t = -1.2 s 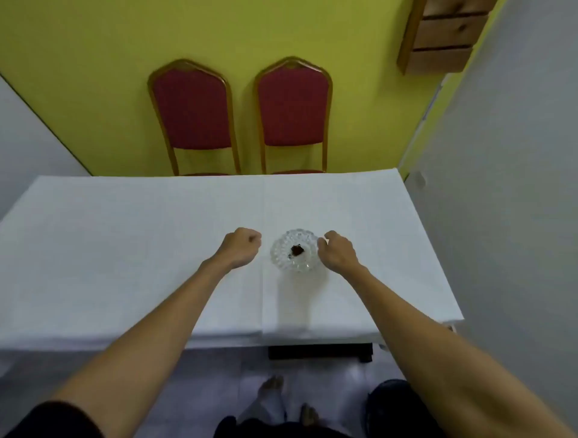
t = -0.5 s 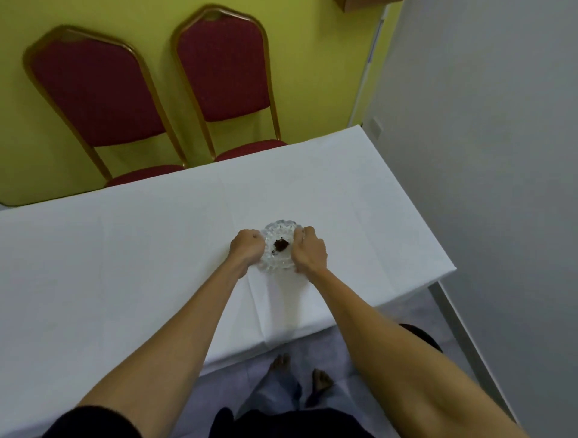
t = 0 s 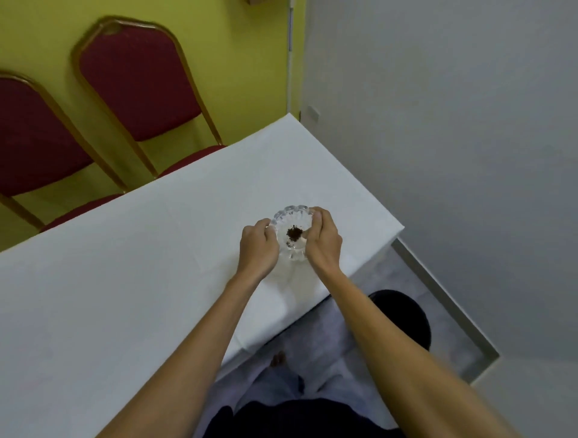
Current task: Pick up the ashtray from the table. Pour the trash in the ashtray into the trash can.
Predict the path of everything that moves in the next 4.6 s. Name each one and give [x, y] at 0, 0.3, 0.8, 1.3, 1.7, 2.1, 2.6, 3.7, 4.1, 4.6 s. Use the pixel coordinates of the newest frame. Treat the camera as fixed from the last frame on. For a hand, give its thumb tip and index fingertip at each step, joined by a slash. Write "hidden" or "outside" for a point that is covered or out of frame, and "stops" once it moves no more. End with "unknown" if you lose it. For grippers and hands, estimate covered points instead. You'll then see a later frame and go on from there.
clear glass ashtray: [294, 233] [368, 243] [461, 303] [433, 328] [401, 326] [399, 324] [417, 323] [422, 332] [424, 338] [426, 341]
clump of brown trash bits: [294, 234] [370, 244] [462, 304] [434, 329] [401, 326] [399, 324] [417, 324] hidden hidden hidden
black lined trash can: [397, 321] [397, 321] [397, 321] [397, 321] [397, 321] [396, 329] [412, 332] [410, 326] [409, 329] [405, 329]
left hand: [267, 226]/[271, 220] [336, 232]/[338, 225] [424, 283]/[419, 276] [423, 314]/[428, 313] [380, 308]/[380, 299] [364, 316]/[366, 302] [380, 318]/[388, 294] [377, 315]/[382, 290] stops
right hand: [321, 213]/[308, 213] [406, 229]/[389, 225] [506, 300]/[486, 292] [464, 330]/[454, 323] [423, 325]/[415, 319] [417, 321]/[411, 317] [428, 309]/[424, 307] [430, 322]/[427, 322] [423, 323]/[423, 325] [424, 324]/[425, 327]

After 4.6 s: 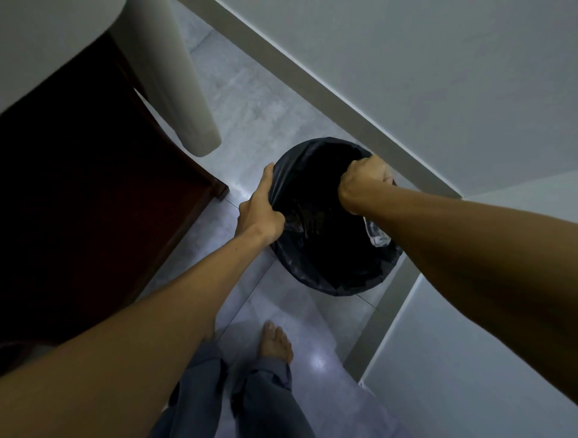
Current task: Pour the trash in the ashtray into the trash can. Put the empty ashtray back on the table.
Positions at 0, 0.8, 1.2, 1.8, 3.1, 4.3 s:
clear glass ashtray: [377, 221] [343, 211] [326, 209] [328, 207] hidden hidden
black lined trash can: [335, 217] [315, 207] [304, 212] [299, 192] stops
left hand: [269, 215]/[269, 158] [255, 224]/[250, 169] [238, 224]/[232, 176] [290, 182]/[285, 164] unknown
right hand: [367, 192]/[370, 195] [359, 191]/[350, 181] [347, 182]/[340, 181] [368, 184]/[349, 181] unknown

